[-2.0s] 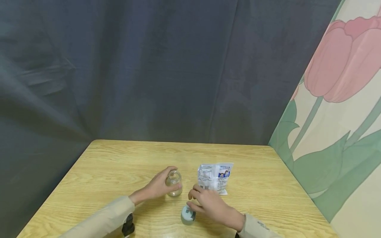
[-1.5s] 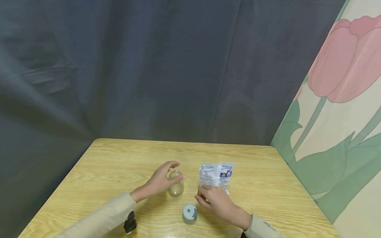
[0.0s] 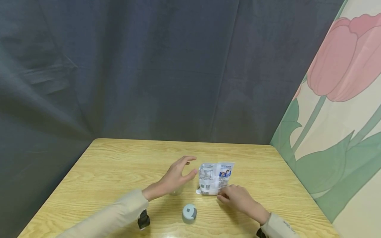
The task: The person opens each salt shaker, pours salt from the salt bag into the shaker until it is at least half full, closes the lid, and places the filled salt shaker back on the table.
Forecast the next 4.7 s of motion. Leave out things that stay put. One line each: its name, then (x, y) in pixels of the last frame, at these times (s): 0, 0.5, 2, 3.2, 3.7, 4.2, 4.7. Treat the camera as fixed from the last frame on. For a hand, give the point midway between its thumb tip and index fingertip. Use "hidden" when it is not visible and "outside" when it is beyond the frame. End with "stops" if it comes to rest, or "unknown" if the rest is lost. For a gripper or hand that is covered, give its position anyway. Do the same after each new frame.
white printed salt bag: (215, 178) (215, 178) (215, 179) (213, 178) (212, 175) (212, 171) (213, 168)
left hand: (201, 164) (207, 166) (209, 178) (206, 181) (205, 179) stops
right hand: (226, 199) (231, 199) (222, 186) (224, 189) (224, 186) (223, 181) (224, 181)

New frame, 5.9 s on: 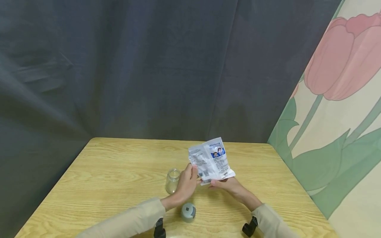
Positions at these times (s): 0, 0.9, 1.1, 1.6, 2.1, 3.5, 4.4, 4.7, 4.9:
white printed salt bag: (210, 161) (209, 161) (209, 161) (207, 162) (206, 162) (202, 163) (199, 163) stops
left hand: (203, 166) (201, 167) (201, 166) (200, 169) (200, 172) (199, 175) stops
right hand: (214, 176) (209, 175) (209, 175) (208, 175) stops

